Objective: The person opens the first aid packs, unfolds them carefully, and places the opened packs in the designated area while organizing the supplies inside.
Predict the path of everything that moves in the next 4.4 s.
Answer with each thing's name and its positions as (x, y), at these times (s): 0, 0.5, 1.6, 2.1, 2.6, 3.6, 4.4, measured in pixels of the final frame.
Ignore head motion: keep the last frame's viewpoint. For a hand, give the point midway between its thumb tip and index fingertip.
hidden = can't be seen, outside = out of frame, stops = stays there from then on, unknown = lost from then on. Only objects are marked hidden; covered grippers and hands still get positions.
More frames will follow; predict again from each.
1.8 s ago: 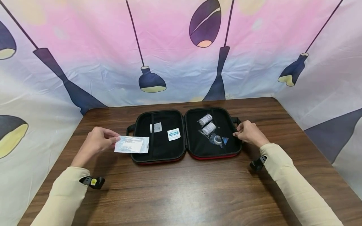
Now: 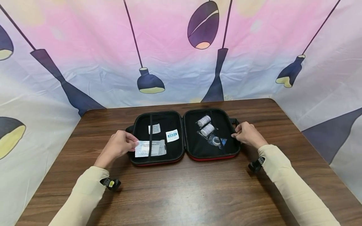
long white and blue medical packet: (150, 149) (157, 149) stops
small white sachet with blue label: (172, 136) (172, 136) (172, 136) (172, 136) (172, 136) (151, 134) hidden
left hand: (132, 145) (139, 145) (153, 136) (160, 135) (162, 135) (141, 129) unknown

